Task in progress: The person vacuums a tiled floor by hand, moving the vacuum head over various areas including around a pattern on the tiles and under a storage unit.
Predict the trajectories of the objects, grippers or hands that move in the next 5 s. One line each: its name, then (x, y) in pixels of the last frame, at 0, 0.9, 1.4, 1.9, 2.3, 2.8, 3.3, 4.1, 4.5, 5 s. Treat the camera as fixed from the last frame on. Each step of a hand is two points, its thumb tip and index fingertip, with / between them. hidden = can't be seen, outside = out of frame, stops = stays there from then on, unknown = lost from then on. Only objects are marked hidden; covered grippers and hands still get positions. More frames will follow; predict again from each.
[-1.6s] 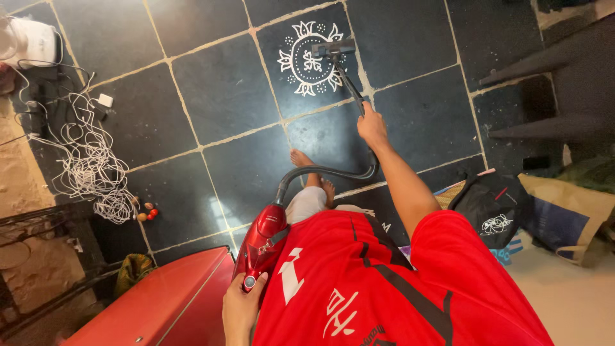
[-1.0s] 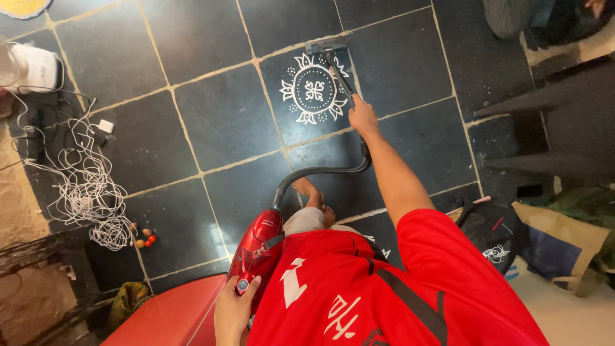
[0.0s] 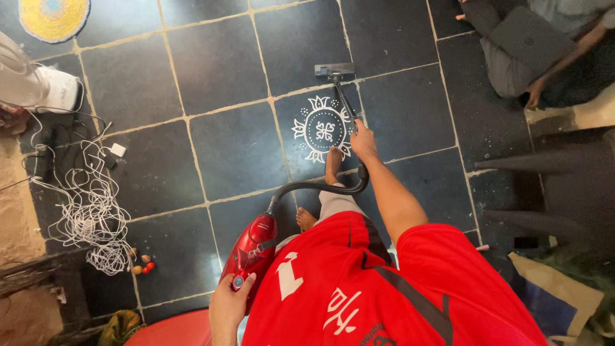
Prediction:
red handheld vacuum cleaner with hose: (252, 250) (291, 153) (291, 160) (294, 203) (294, 211) (290, 187) (289, 166) (279, 191) (278, 185) (276, 181)
black vacuum wand with floor head: (336, 82) outside outside (347, 45) (343, 56) (334, 22) outside (318, 17) (315, 30) (304, 31)
left hand: (252, 274)/(243, 288) (293, 176)/(286, 191) (299, 180)/(291, 197) (302, 224)/(287, 234) (304, 233)/(293, 248) (298, 208)/(289, 224) (297, 191)/(290, 208) (290, 210)/(282, 225) (287, 208)/(281, 224) (287, 203)/(280, 222)
right hand: (353, 132)/(357, 118) (356, 20)/(357, 8) (358, 53)/(357, 39) (371, 112)/(370, 96) (365, 113)/(363, 97) (349, 76)/(348, 62) (334, 25)/(330, 14) (341, 82)/(337, 69) (333, 77)/(329, 67) (314, 80)/(311, 71)

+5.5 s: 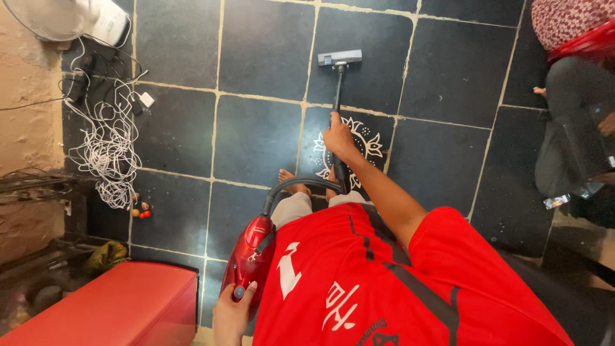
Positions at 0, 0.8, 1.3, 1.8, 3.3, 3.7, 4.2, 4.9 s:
red handheld vacuum cleaner with hose: (251, 254) (253, 249) (242, 276) (212, 302) (322, 135) (331, 58) outside outside
black vacuum wand with floor head: (341, 71) (335, 25) (330, 71) (314, 139) (401, 32) outside outside outside
left hand: (253, 282)/(241, 299) (252, 283)/(248, 300) (240, 304)/(228, 316) (208, 327)/(196, 338) (318, 155)/(305, 154) (326, 77)/(314, 73) (345, 14)/(336, 18) outside
right hand: (331, 131)/(335, 114) (319, 63)/(323, 51) (318, 124)/(320, 110) (302, 199)/(306, 183) (395, 95)/(404, 79) (417, 33)/(426, 19) outside outside

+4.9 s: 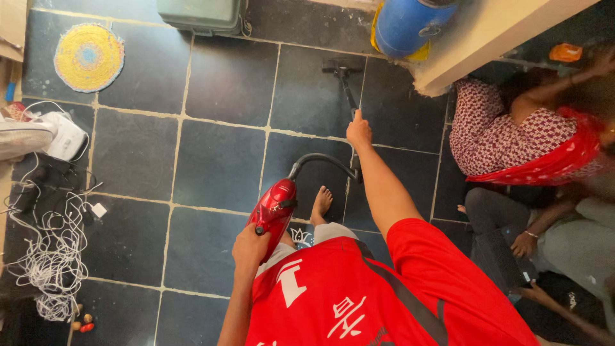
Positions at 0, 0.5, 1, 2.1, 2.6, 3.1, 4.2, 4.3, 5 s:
red handheld vacuum cleaner with hose: (274, 210) (267, 224) (268, 242) (262, 232) (241, 252) (217, 278) (194, 227) (195, 211) (217, 131)
black vacuum wand with floor head: (344, 81) (336, 106) (330, 137) (324, 80) (310, 99) (288, 150) (272, 87) (275, 76) (299, 28)
left hand: (266, 232)/(259, 232) (259, 241)/(252, 237) (260, 260)/(253, 254) (261, 253)/(250, 258) (238, 272)/(227, 277) (209, 302)/(200, 300) (192, 245)/(182, 247) (192, 231)/(183, 231) (211, 150)/(199, 150)
right hand: (350, 121)/(358, 109) (345, 170)/(351, 155) (338, 204)/(343, 187) (329, 123)/(329, 108) (318, 158)/(318, 139) (295, 213)/(297, 194) (272, 134)/(276, 120) (276, 119)/(280, 105) (319, 82)/(325, 69)

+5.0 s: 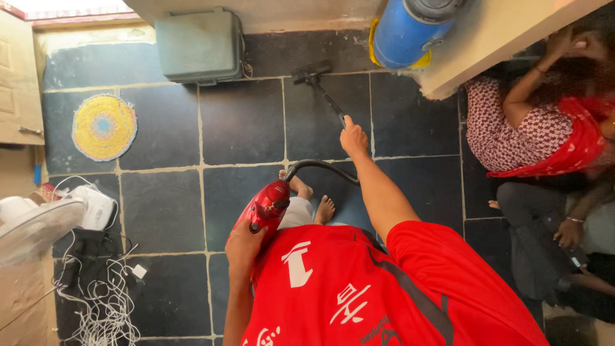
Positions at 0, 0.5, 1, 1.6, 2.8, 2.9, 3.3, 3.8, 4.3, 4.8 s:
red handheld vacuum cleaner with hose: (266, 207) (255, 163) (240, 156) (242, 149) (244, 132) (247, 131) (272, 142) (303, 180) (319, 210) (328, 219)
black vacuum wand with floor head: (316, 84) (346, 51) (311, 37) (286, 29) outside outside (259, 12) (238, 82) (223, 106) (224, 107)
left hand: (265, 227)/(252, 228) (251, 181)/(240, 182) (238, 173)/(228, 174) (240, 165)/(227, 167) (252, 146)/(243, 157) (258, 146)/(251, 161) (288, 152)/(283, 165) (318, 193)/(317, 204) (338, 220)/(339, 232) (345, 227)/(345, 239)
right hand: (344, 130)/(347, 116) (348, 113)/(357, 100) (310, 107)/(313, 90) (311, 98)/(311, 84) (281, 54)/(281, 38) (278, 53)/(278, 37) (285, 76)/(277, 60) (291, 118)/(276, 109) (266, 119)/(252, 112) (278, 104)/(263, 100)

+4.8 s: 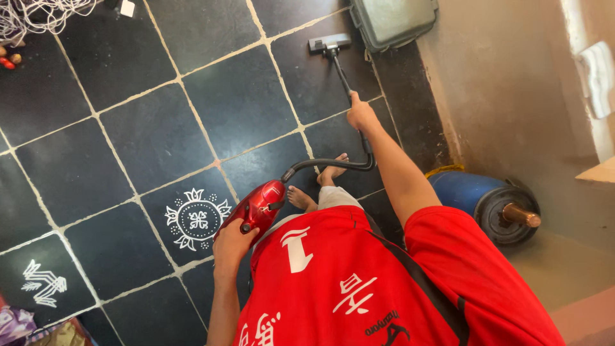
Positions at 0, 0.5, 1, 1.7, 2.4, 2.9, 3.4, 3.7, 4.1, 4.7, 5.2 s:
red handheld vacuum cleaner with hose: (258, 209) (259, 227) (253, 237) (242, 245) (248, 243) (260, 234) (271, 224) (276, 211) (285, 174) (275, 115) (248, 71)
black vacuum wand with floor head: (333, 55) (334, 111) (325, 120) (294, 81) (298, 108) (318, 139) (351, 118) (356, 101) (339, 52) outside outside
left hand: (257, 228)/(245, 232) (255, 251)/(245, 247) (251, 263)/(240, 261) (246, 269)/(235, 271) (253, 268)/(244, 267) (256, 260)/(247, 254) (269, 249)/(260, 244) (276, 235)/(268, 228) (291, 200)/(278, 195) (284, 135)/(271, 133) (256, 90)/(243, 89)
right hand: (354, 112)/(353, 93) (364, 175)/(362, 155) (353, 177)/(350, 157) (313, 115)/(309, 102) (343, 159)/(338, 140) (371, 189)/(369, 170) (395, 174)/(397, 155) (395, 157)/(395, 137) (388, 112)/(384, 92) (359, 33)/(355, 10) outside

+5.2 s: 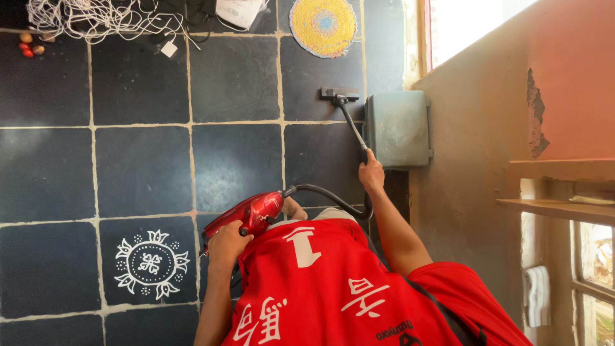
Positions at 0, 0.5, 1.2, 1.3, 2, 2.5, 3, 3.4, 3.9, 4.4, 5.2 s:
red handheld vacuum cleaner with hose: (251, 214) (254, 195) (302, 137) (307, 132) (331, 90) (337, 75) (335, 97) (312, 128) (295, 183) (287, 188) (276, 164)
black vacuum wand with floor head: (343, 106) (347, 84) (380, 60) (389, 63) (396, 30) outside outside (388, 42) (371, 62) stops
left hand: (251, 237)/(241, 228) (258, 215)/(244, 214) (307, 158)/(293, 157) (310, 154)/(297, 152) (336, 107)/(322, 110) (343, 91)/(327, 95) (341, 114)/(325, 119) (318, 150)/(305, 153) (302, 202)/(290, 208) (295, 204)/(283, 211) (279, 171)/(265, 176)
right hand: (362, 164)/(369, 148) (367, 124)/(374, 111) (425, 93)/(431, 81) (431, 91)/(437, 80) (430, 47)/(436, 35) outside outside (423, 47)/(423, 35) (393, 79)/(396, 61) (369, 95)/(373, 92) (343, 98)/(344, 102)

